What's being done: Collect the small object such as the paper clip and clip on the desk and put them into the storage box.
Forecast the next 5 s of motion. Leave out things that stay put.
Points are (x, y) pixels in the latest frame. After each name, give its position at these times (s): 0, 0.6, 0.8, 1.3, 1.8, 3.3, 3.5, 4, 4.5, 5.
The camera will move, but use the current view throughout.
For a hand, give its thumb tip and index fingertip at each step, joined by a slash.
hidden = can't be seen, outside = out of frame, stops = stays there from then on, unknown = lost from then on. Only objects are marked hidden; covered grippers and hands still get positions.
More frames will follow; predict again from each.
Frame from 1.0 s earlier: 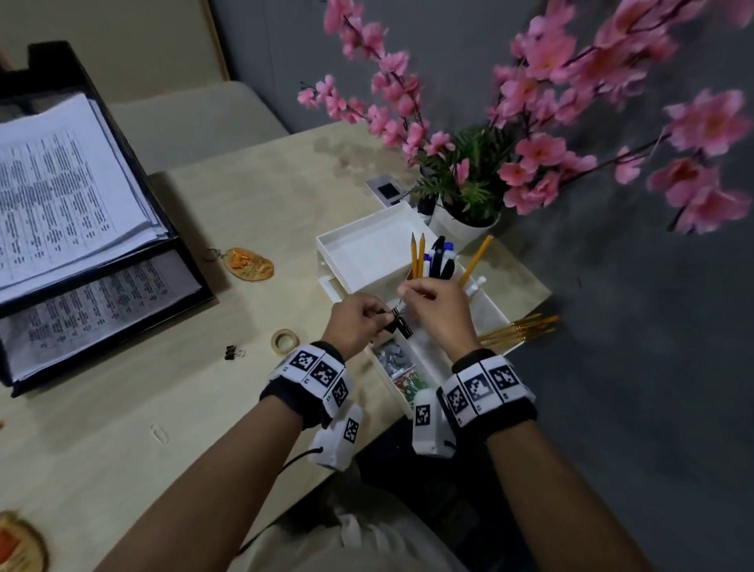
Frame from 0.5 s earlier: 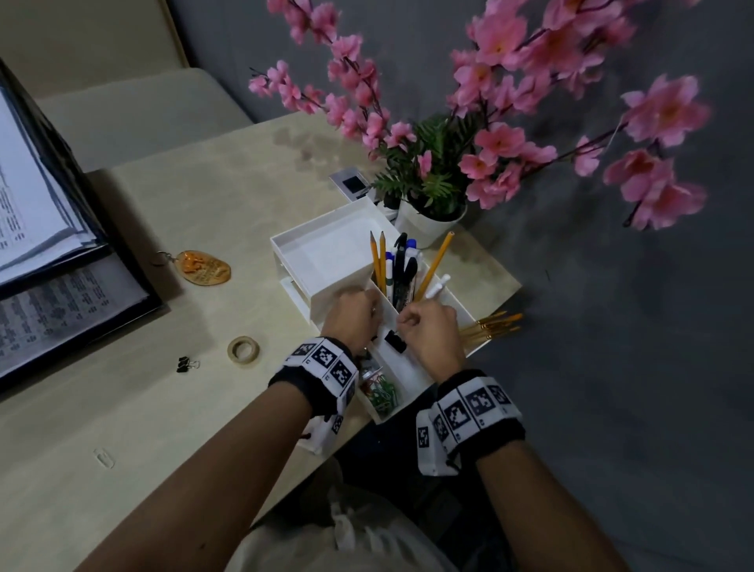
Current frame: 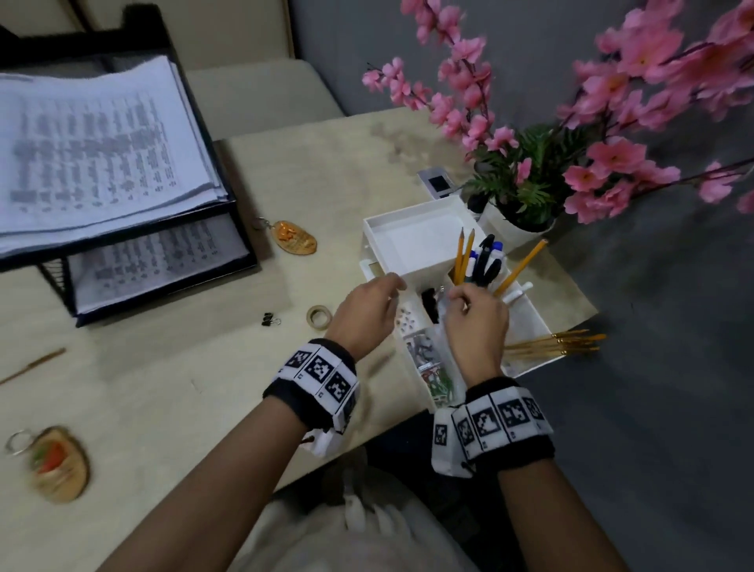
small black binder clip: (269, 318) (256, 334) (229, 350) hidden hidden hidden hidden hidden hidden hidden
small tape roll: (319, 317) (319, 317) (319, 317) (319, 317) (319, 317) hidden (347, 315) (404, 319) stops
wooden strawberry keychain: (57, 463) (57, 463) (57, 463) (57, 463) (57, 463) (57, 463) (57, 463) (57, 463) (77, 461) (108, 442)
left hand: (380, 298)/(392, 286) (131, 369)/(160, 373) (139, 372)/(170, 376) (126, 387)/(106, 399) (211, 361)/(218, 359) (325, 328)/(320, 308) (350, 330)/(341, 306) (238, 349)/(231, 331) (66, 478)/(54, 435) (67, 434)/(60, 440)
right hand: (452, 298)/(437, 294) (275, 342)/(264, 346) (237, 352)/(227, 359) (188, 383)/(197, 377) (299, 374)/(289, 369) (433, 327)/(421, 334) (359, 312)/(360, 309) (414, 310)/(413, 307) (198, 394)/(192, 401) (74, 482)/(102, 430)

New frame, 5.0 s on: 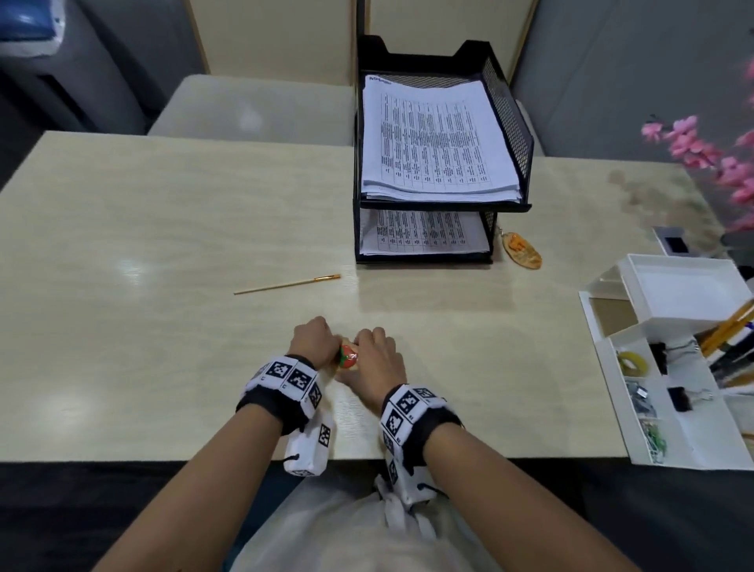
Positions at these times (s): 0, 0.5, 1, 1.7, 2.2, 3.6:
wooden strawberry keychain: (348, 355) (416, 328) (679, 256) (652, 292) (652, 292) (661, 302)
wooden keychain with orange design: (521, 250) (521, 250) (521, 250) (521, 250) (528, 261) (715, 281)
thin wooden paintbrush: (287, 284) (312, 302) (495, 262) (715, 243) outside outside
left hand: (338, 335)/(327, 338) (307, 290)/(306, 284) (487, 265)/(491, 268) (694, 248)/(704, 266) (532, 259)/(539, 245) (656, 302)/(671, 281)
right hand: (338, 372)/(357, 343) (418, 329)/(415, 326) (715, 248)/(705, 235) outside outside (751, 270)/(740, 278)

